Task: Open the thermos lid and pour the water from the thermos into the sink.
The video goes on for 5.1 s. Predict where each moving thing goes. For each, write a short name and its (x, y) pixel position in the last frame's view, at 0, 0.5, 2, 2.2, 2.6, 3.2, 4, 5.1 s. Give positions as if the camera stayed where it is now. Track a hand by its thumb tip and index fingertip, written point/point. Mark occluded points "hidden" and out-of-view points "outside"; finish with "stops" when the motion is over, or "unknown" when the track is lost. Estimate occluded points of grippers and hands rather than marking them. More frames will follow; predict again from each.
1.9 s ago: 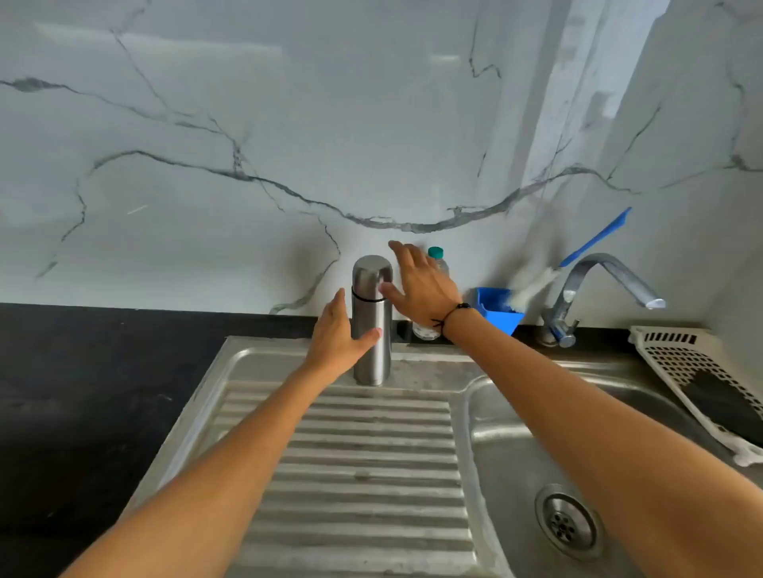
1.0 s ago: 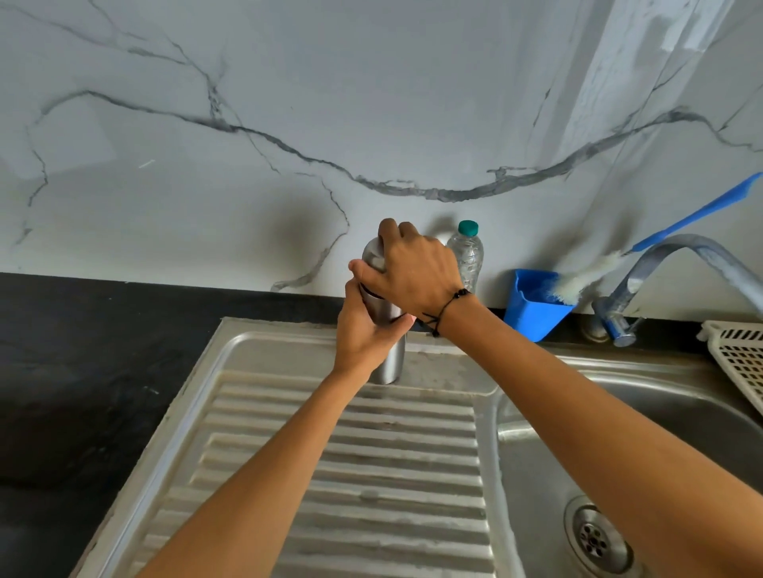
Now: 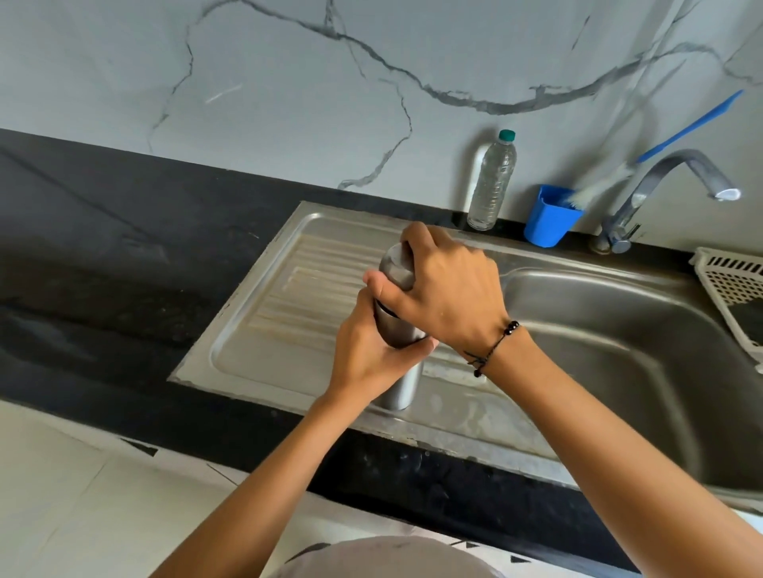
stainless steel thermos body: (401, 358) (399, 361) (401, 371) (400, 372) (398, 373) (400, 370) (401, 368) (397, 373)
steel thermos cup lid: (401, 274) (387, 287) (405, 292) (407, 300) (406, 304) (422, 284) (433, 297) hidden
left hand: (436, 337)/(394, 289) (450, 318)/(399, 264) (432, 345)/(409, 307) (432, 344)/(409, 299) (432, 344)/(407, 301) (434, 349)/(407, 305) (437, 352)/(413, 296) (431, 351)/(410, 314)
right hand: (364, 270)/(407, 253) (333, 288)/(402, 251) (380, 319)/(388, 267) (419, 322)/(355, 286) (404, 308)/(367, 299) (411, 297)/(367, 261) (434, 305)/(421, 279) (360, 275)/(413, 276)

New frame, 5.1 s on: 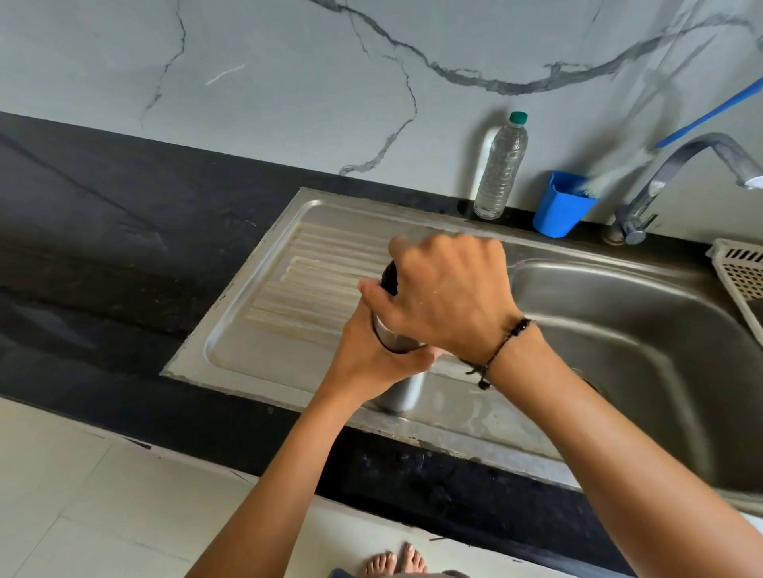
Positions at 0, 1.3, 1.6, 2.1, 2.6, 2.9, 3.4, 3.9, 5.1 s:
stainless steel thermos body: (399, 369) (404, 369) (406, 371) (406, 371) (405, 371) (406, 371) (407, 359) (407, 361) (412, 356)
black thermos stopper: (393, 279) (415, 281) (412, 290) (410, 288) (410, 287) (405, 278) (469, 223) (435, 321) (436, 322)
left hand: (436, 348)/(413, 308) (432, 346)/(409, 293) (435, 346)/(411, 289) (435, 348)/(411, 293) (435, 349)/(411, 292) (434, 349)/(410, 301) (436, 352)/(410, 294) (437, 349)/(408, 292) (451, 344)/(420, 290)
right hand: (360, 268)/(417, 269) (399, 307)/(375, 240) (428, 305)/(364, 284) (419, 300)/(361, 277) (424, 320)/(355, 269) (374, 310)/(385, 268) (448, 231)/(446, 207) (433, 334)/(422, 301) (471, 346)/(471, 305)

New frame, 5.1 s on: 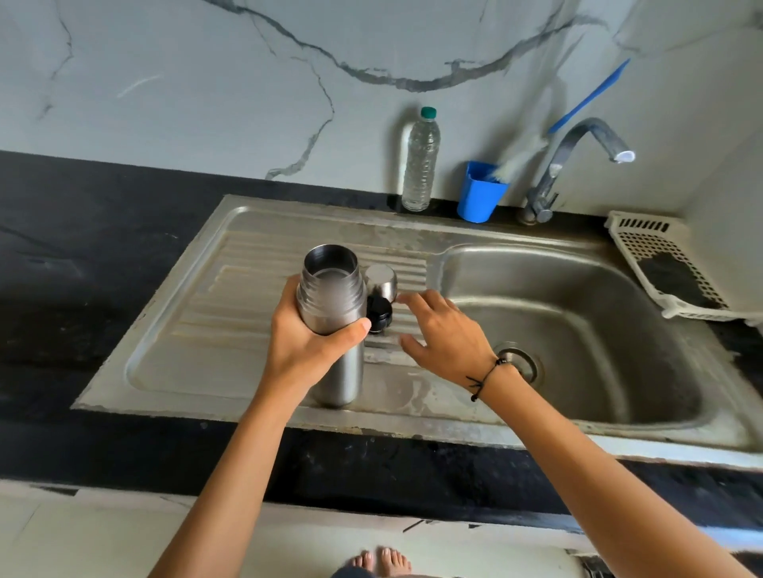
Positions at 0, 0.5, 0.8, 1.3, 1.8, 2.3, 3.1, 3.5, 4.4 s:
stainless steel thermos body: (335, 343) (458, 325) (550, 333) (604, 313) (571, 318) (566, 322) (565, 325) (568, 322) (570, 320)
left hand: (370, 326)/(338, 279) (503, 316)/(469, 268) (599, 332)/(564, 277) (646, 321)/(620, 269) (608, 333)/(594, 291) (606, 342)/(595, 301) (600, 348)/(593, 307) (601, 346)/(598, 306) (603, 344)/(600, 307)
right hand: (401, 330)/(398, 291) (522, 358)/(525, 328) (625, 385)/(628, 379) (685, 379)/(670, 383) (677, 380)/(662, 383) stops

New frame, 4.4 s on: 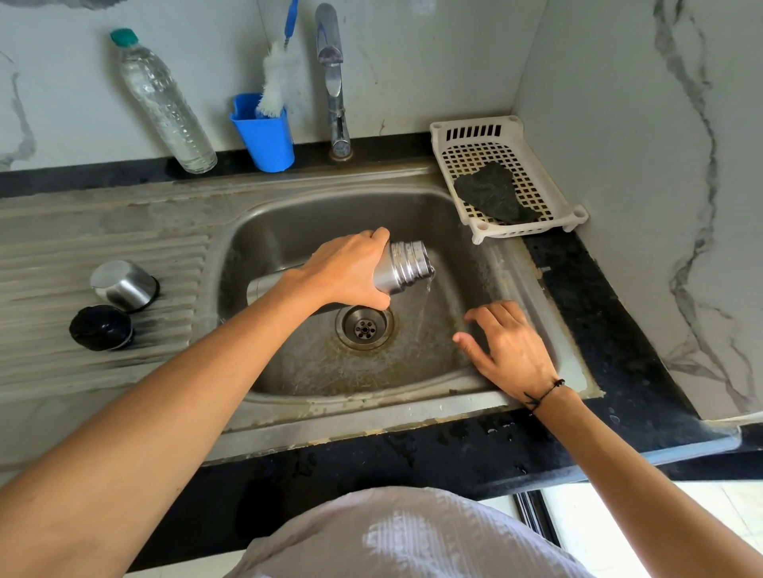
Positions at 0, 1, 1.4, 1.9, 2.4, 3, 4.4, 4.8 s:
left hand: (383, 299)/(378, 255) (385, 302)/(381, 256) (382, 305)/(378, 261) (381, 306)/(377, 263) (377, 307)/(372, 265) stops

